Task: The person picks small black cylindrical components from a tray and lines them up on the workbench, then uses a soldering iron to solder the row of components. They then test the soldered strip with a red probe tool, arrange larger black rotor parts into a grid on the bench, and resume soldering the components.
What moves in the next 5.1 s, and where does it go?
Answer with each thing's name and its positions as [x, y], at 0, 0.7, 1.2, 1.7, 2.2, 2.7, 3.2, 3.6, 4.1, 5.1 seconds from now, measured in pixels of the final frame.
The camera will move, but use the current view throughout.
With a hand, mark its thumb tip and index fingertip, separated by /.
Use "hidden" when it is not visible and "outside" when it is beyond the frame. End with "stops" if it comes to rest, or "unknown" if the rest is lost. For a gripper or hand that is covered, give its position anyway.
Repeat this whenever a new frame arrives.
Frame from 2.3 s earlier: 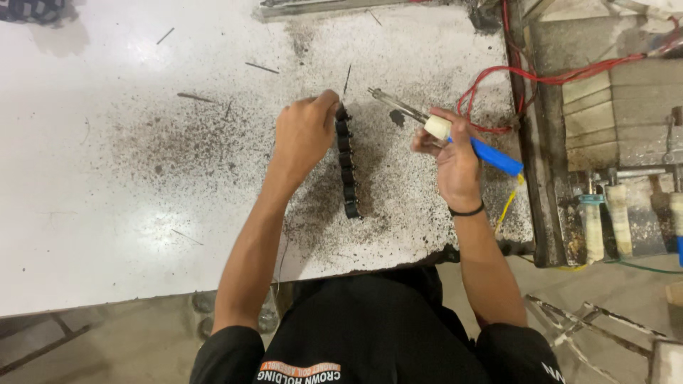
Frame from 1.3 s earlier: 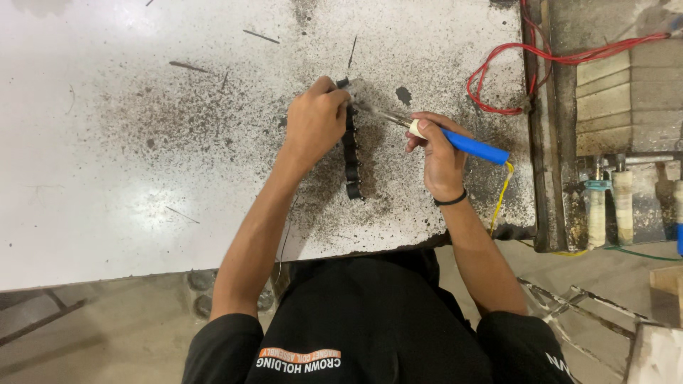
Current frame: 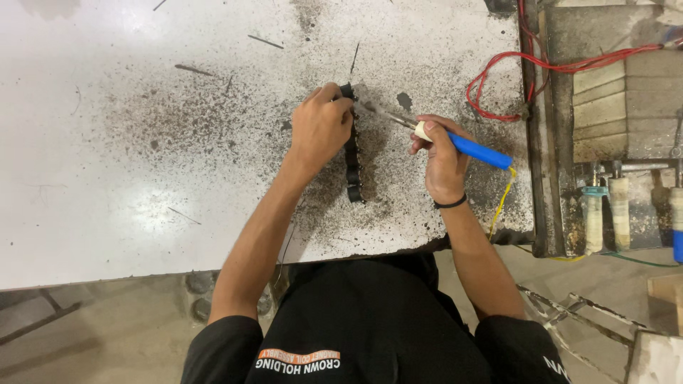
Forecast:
soldering iron with long blue handle: [435, 135] [431, 137] [434, 159] [434, 158] [433, 158] [435, 155] [432, 157] [434, 175] [433, 176] [439, 177]
left hand: [343, 110]/[346, 106] [346, 105]/[347, 103] [336, 120]/[347, 113] [345, 126]/[349, 123] [343, 126]/[349, 122] [344, 127]/[351, 121] [347, 121]/[350, 123] [331, 126]/[344, 122] [345, 143]/[351, 137] [346, 142]/[351, 141]
right hand: [430, 125]/[421, 120] [428, 127]/[419, 121] [432, 149]/[421, 142] [430, 148]/[419, 142] [430, 148]/[419, 142] [434, 146]/[423, 139] [426, 147]/[418, 140] [428, 165]/[419, 156] [427, 168]/[416, 158] [433, 167]/[423, 159]

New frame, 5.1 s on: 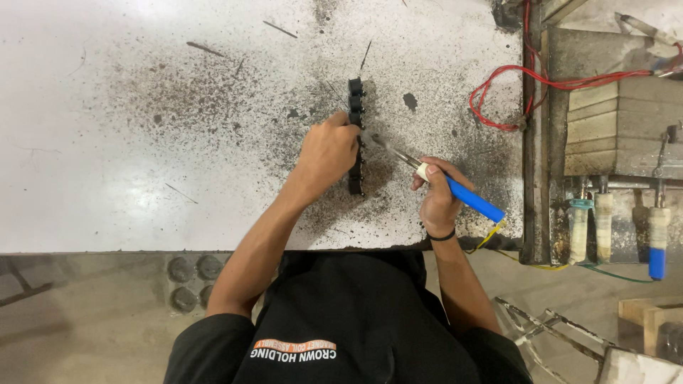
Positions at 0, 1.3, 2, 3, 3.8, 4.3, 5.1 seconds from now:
soldering iron with long blue handle: [437, 178] [434, 194] [434, 194] [434, 193] [436, 216] stops
left hand: [349, 137]/[354, 136] [345, 151]/[354, 145] [351, 158]/[356, 150] [352, 153]/[354, 150] [344, 170]/[353, 158] [354, 174]/[358, 165] [352, 170]/[355, 167]
right hand: [432, 168]/[423, 160] [430, 187]/[421, 177] [430, 186]/[419, 176] [432, 185]/[422, 175] [430, 211]/[422, 199] stops

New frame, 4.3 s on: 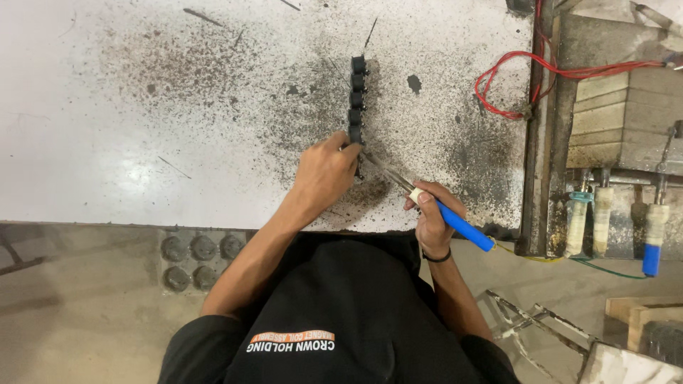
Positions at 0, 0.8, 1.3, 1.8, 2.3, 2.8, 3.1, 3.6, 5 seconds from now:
soldering iron with long blue handle: [429, 203] [430, 202] [431, 200] [461, 200] [433, 215] [431, 213] [431, 213] [430, 214] [433, 219]
left hand: [353, 157]/[357, 148] [351, 152]/[355, 149] [350, 151]/[355, 146] [335, 149]/[345, 144] [345, 177]/[353, 165] [350, 178]/[355, 165] [350, 177]/[354, 166] [351, 176]/[353, 167] [349, 171]/[355, 167]
right hand: [425, 196]/[417, 185] [429, 195]/[420, 183] [427, 194]/[419, 183] [461, 197]/[452, 183] [432, 210]/[424, 199] [428, 207]/[419, 196] stops

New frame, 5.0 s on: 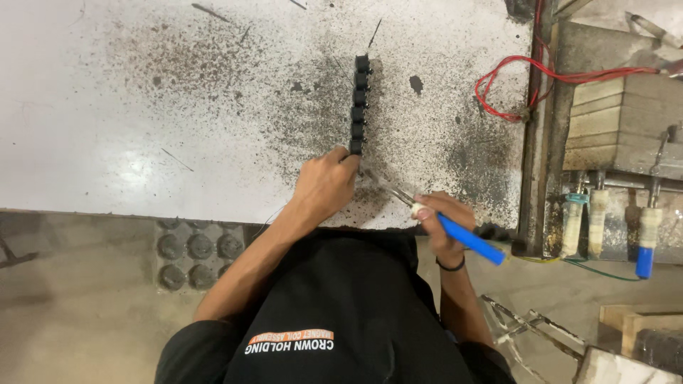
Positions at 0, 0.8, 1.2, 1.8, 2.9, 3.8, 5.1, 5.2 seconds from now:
soldering iron with long blue handle: [432, 218] [621, 291] [652, 223] stops
left hand: [351, 169]/[356, 165] [301, 188]/[303, 185] [301, 187]/[302, 182] [296, 185]/[296, 183] [293, 185]/[294, 185] [297, 187]/[297, 186] [412, 238]/[417, 238] [453, 248]/[464, 247]
right hand: [426, 210]/[420, 196] [642, 295]/[621, 276] [625, 251]/[620, 233] unknown

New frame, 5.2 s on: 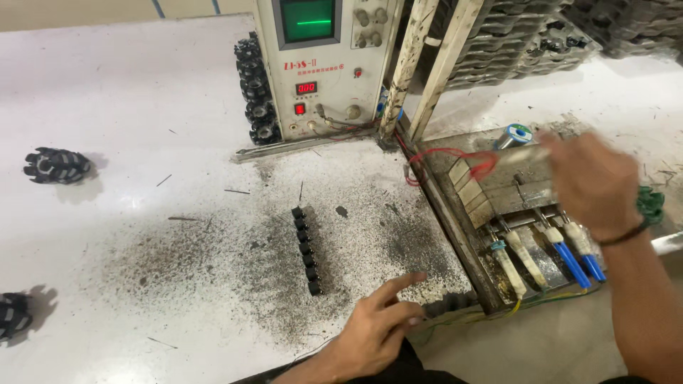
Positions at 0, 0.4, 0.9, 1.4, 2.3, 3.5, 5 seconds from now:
white test probe with red lead: [525, 156] [493, 267] [538, 167] [400, 247] [352, 275] [346, 248] [334, 223]
left hand: [407, 321]/[413, 316] [447, 328]/[455, 322] [433, 366]/[439, 362] [210, 339]/[212, 328] [210, 337]/[210, 333] stops
right hand: [552, 150]/[538, 137] [496, 256]/[475, 231] [530, 175]/[526, 164] [393, 254]/[388, 247] [343, 278]/[340, 277] [341, 251]/[339, 249] [330, 223]/[327, 222]

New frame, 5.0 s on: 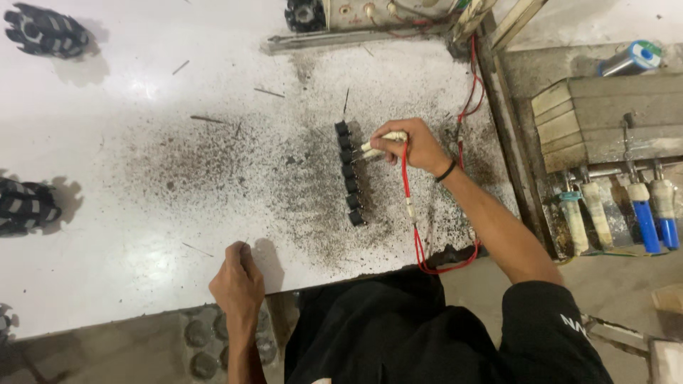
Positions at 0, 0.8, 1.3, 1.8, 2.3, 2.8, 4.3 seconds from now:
strip of black cylindrical components: [349, 173] [349, 173] [349, 173] [349, 173] [349, 173] [349, 173] [204, 12]
white test probe with red lead: [382, 143] [389, 116] [376, 114] [560, 80] hidden hidden hidden
left hand: [245, 248]/[244, 246] [244, 249]/[243, 247] [240, 253]/[239, 242] [264, 243]/[266, 225] [215, 301]/[218, 301] [181, 274]/[188, 268] [240, 251]/[202, 244]
right hand: [378, 143]/[374, 141] [379, 119]/[375, 116] [370, 115]/[368, 113] [534, 88]/[518, 72] [275, 176]/[269, 183] [266, 136]/[267, 131] [200, 44]/[198, 12]

